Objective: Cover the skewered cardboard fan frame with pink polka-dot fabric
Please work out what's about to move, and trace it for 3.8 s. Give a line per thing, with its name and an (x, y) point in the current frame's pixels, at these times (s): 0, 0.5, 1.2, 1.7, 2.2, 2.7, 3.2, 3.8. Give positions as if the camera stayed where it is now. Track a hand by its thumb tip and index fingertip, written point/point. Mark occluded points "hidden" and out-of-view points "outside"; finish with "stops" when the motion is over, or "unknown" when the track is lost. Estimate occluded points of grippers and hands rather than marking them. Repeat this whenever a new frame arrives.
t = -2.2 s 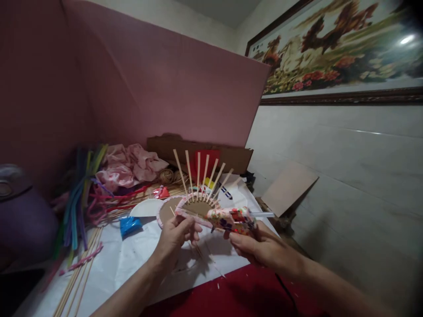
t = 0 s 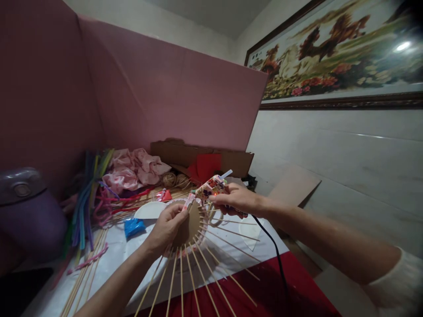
floral patterned hot glue gun: (214, 188) (216, 191) (217, 194) (218, 197) (217, 197) (217, 193) (217, 193) (220, 193)
right hand: (209, 197)/(222, 207) (211, 201)/(225, 209) (214, 203)/(226, 212) (214, 208)/(227, 216) (213, 207)/(229, 215) (215, 204)/(229, 212) stops

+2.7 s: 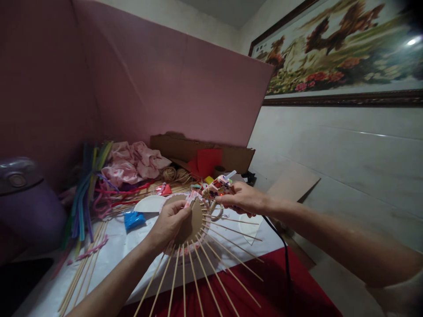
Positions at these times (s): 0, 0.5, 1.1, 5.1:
floral patterned hot glue gun: (217, 188) (218, 188) (221, 188) (262, 233)
right hand: (215, 198)/(229, 206) (216, 198)/(230, 206) (217, 198)/(231, 207) (204, 192)/(202, 188)

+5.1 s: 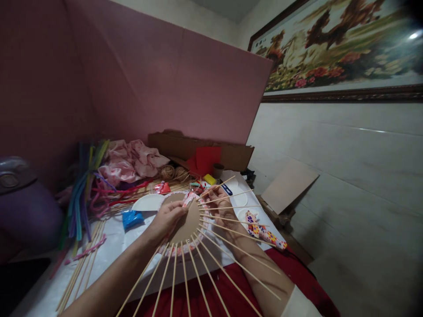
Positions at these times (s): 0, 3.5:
cardboard fan frame with skewers and pink fabric trim: (188, 223) (183, 232)
right hand: (202, 190)/(200, 187) (203, 198)/(207, 199)

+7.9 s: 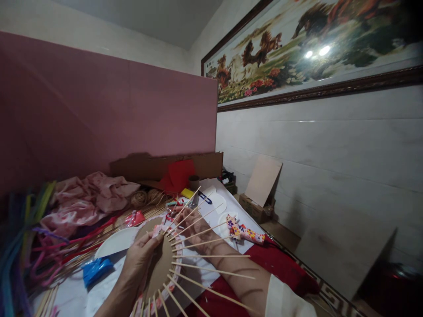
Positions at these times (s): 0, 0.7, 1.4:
cardboard fan frame with skewers and pink fabric trim: (162, 260) (145, 248) (143, 251)
left hand: (167, 233)/(164, 236) (139, 229)/(140, 228) (137, 229)/(137, 230)
right hand: (181, 212)/(178, 210) (180, 218)/(178, 217) (178, 224)/(177, 216)

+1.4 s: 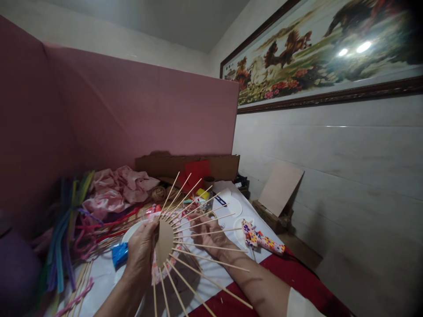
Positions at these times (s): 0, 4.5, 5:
cardboard fan frame with skewers and pink fabric trim: (165, 241) (173, 247) (173, 247)
left hand: (160, 220)/(160, 220) (169, 223)/(168, 222) (170, 224)/(168, 226)

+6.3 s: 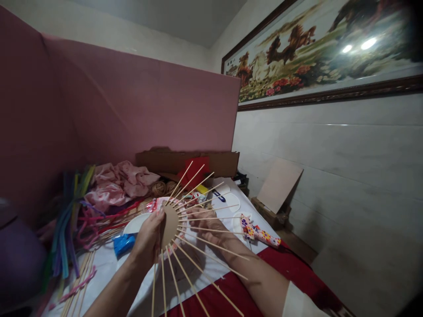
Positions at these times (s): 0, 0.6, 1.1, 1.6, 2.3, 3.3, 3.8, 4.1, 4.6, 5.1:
cardboard fan frame with skewers and pink fabric trim: (171, 225) (160, 220) (165, 223) (168, 225) (175, 230) (189, 248) stops
floral patterned hot glue gun: (255, 232) (256, 231) (252, 232) (252, 225) (268, 200) (205, 211) stops
left hand: (170, 211)/(172, 209) (158, 211)/(162, 205) (164, 215)/(168, 210) (167, 214)/(169, 212) (177, 217)/(177, 217) (193, 227)/(194, 233) stops
right hand: (194, 211)/(191, 213) (258, 231)/(254, 220) (261, 241)/(255, 233) (262, 233)/(256, 227) (263, 208)/(268, 211) (204, 222)/(221, 228) (203, 223)/(220, 228) (202, 222)/(220, 227) stops

